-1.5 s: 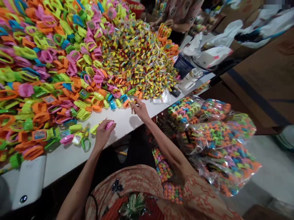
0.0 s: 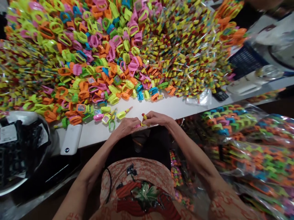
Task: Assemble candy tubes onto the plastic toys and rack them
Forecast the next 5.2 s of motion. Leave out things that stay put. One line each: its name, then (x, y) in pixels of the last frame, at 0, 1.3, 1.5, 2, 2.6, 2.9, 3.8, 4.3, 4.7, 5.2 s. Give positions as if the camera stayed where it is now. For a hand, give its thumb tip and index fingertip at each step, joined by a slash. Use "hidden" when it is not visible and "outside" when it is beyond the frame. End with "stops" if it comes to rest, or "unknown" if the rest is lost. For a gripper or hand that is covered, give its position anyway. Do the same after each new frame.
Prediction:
pink toy watch: (138, 126) (128, 100) stops
candy tube: (143, 119) (133, 107) stops
yellow toy watch: (106, 110) (125, 116) (126, 117) (130, 120) (125, 106) stops
orange toy watch: (155, 97) (155, 97) (155, 97) (155, 97) (155, 97) (155, 97) (155, 97) (155, 98) (149, 102) (145, 115)
candy tube: hidden hidden hidden hidden hidden hidden hidden (157, 102) (158, 101) (152, 107)
left hand: (142, 126)/(139, 126) (128, 117)/(126, 116) (130, 118)/(127, 118) (130, 120)/(128, 120) (122, 114)/(122, 106) (100, 117)/(97, 118) (117, 110)/(117, 103) (149, 99)/(148, 100) (144, 104)/(140, 103) (144, 112)/(141, 108)
right hand: (142, 124)/(148, 126) (130, 114)/(130, 116) (131, 115)/(131, 117) (132, 117)/(132, 121) (132, 112)/(131, 108) (142, 112)/(141, 110) (151, 101)/(152, 96) (154, 103)/(155, 105) (157, 103)/(157, 104) (150, 108)/(152, 108)

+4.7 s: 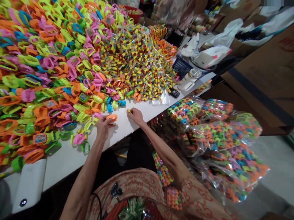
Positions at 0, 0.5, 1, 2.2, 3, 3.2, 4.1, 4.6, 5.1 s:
orange toy watch: (112, 118) (110, 131) (109, 136) (109, 136) (104, 141) (107, 142) (101, 133) stops
candy tube: (129, 111) (122, 119) (117, 126) (118, 130) (114, 132) (115, 134) (107, 126) stops
green toy watch: hidden hidden hidden (62, 141) (62, 141) (62, 141) (59, 137) (85, 143) (92, 140)
candy tube: hidden hidden hidden hidden hidden hidden (110, 125) (92, 137) (98, 134)
left hand: (113, 118)/(110, 118) (114, 126)/(112, 123) (112, 125)/(112, 125) (115, 133)/(113, 134) (111, 140)/(108, 138) (111, 142)/(111, 139) (67, 139)/(64, 142) (92, 142)/(89, 146) (98, 136)/(92, 140)
right hand: (129, 113)/(129, 114) (120, 120)/(123, 120) (118, 128)/(118, 127) (109, 135)/(115, 135) (105, 138)/(112, 139) (106, 141)/(115, 141) (104, 128)/(104, 124) (87, 141)/(89, 139) (96, 138)/(97, 136)

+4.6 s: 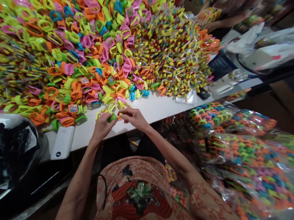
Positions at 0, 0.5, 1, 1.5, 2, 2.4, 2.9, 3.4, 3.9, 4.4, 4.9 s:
green toy watch: (113, 118) (117, 118) (121, 121) (120, 124) (120, 125) (119, 121) (115, 93) stops
candy tube: (120, 114) (124, 113) (124, 114) (125, 118) (125, 120) (122, 117) hidden hidden hidden hidden hidden
green toy watch: (81, 120) (81, 120) (81, 120) (81, 120) (81, 120) (81, 120) (81, 120) (82, 113) (106, 117) hidden hidden
candy tube: hidden hidden hidden hidden hidden hidden hidden hidden (148, 100) (149, 102) (139, 107)
left hand: (117, 119)/(114, 122) (123, 116)/(116, 118) (122, 118)/(121, 117) (122, 124)/(123, 124) (123, 125)/(125, 125) (125, 120)/(121, 124) (91, 115)/(85, 115) (90, 110)/(82, 112) (108, 110)/(102, 110) (91, 109)/(91, 108) (96, 107)/(93, 105)
right hand: (118, 116)/(117, 115) (123, 116)/(123, 115) (124, 116)/(122, 114) (126, 119)/(124, 119) (127, 120)/(124, 120) (123, 119)/(121, 120) (132, 100)/(129, 96) (141, 94)/(141, 90) (148, 100)/(147, 99) (148, 102)/(149, 102) (137, 106)/(139, 107)

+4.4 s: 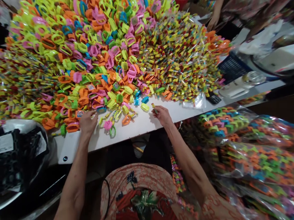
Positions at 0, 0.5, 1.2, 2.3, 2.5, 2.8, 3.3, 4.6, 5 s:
yellow toy watch: hidden hidden (113, 106) (121, 120) (122, 121) (123, 122) (108, 115) hidden hidden
candy tube: (154, 108) (144, 113) (141, 112) (131, 115) (130, 116) (131, 118) hidden hidden hidden
left hand: (97, 114)/(97, 113) (101, 113)/(99, 111) (114, 106)/(111, 102) (128, 119)/(126, 117) (129, 120)/(127, 115) (130, 122)/(129, 118) (115, 115)/(112, 112) (127, 115)/(124, 112) (132, 115)/(128, 115)
right hand: (153, 108)/(154, 108) (142, 113)/(144, 113) (140, 113)/(142, 114) (130, 116)/(129, 117) (130, 117)/(129, 118) (131, 119)/(130, 120) (132, 112)/(132, 107) unknown

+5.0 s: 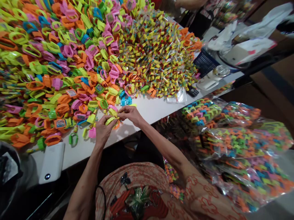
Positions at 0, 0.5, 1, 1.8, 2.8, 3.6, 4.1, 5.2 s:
yellow toy watch: (110, 120) (110, 124) (113, 122) (92, 116) stops
candy tube: (118, 116) (117, 118) (118, 115) (95, 108) hidden hidden hidden hidden
blue toy watch: (123, 102) (123, 102) (123, 102) (123, 102) (123, 97) (123, 113) (122, 117) (117, 115)
candy tube: hidden hidden hidden hidden (142, 96) (123, 108) (124, 112) (122, 115)
left hand: (118, 119)/(114, 119) (117, 122)/(115, 121) (118, 124)/(116, 122) (99, 119)/(95, 113) (120, 102)/(119, 101) (121, 112)/(119, 111) (121, 117)/(121, 118) (119, 118)/(115, 119)
right hand: (116, 116)/(118, 114) (116, 120)/(116, 117) (115, 123)/(116, 121) (133, 99)/(131, 95) (141, 98)/(140, 95) (124, 108)/(124, 109) (126, 110)/(124, 111) (128, 108)/(127, 108)

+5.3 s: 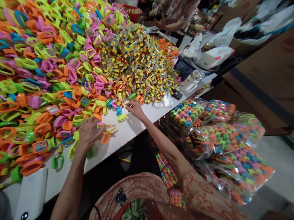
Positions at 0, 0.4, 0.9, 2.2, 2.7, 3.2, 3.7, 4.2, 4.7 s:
blue toy watch: (102, 132) (94, 132) (94, 132) (94, 132) hidden hidden hidden hidden hidden
blue toy watch: (119, 111) (116, 109) (112, 125) (110, 136) (107, 129) (109, 127) (109, 127) hidden hidden
candy tube: hidden (123, 105) (115, 120) (115, 130) (113, 128) (118, 128) (118, 128) hidden hidden
pink toy watch: hidden hidden (114, 106) (114, 106) (114, 106) (113, 113) (112, 120) (112, 133) hidden
candy tube: hidden hidden hidden hidden hidden (120, 104) (117, 109) (127, 114) (127, 114)
left hand: (105, 125)/(102, 125) (118, 110)/(115, 113) (114, 123)/(112, 121) (114, 132)/(115, 134) (113, 127)/(108, 131) (113, 107)/(113, 108) (108, 112)/(109, 113) (109, 127)/(111, 128) (112, 140)/(112, 132)
right hand: (124, 108)/(122, 108) (127, 106)/(123, 104) (115, 123)/(113, 121) (113, 129)/(115, 131) (112, 126)/(112, 127) (117, 103)/(120, 107) (112, 114)/(113, 112) (111, 135)/(112, 133) (112, 151)/(112, 145)

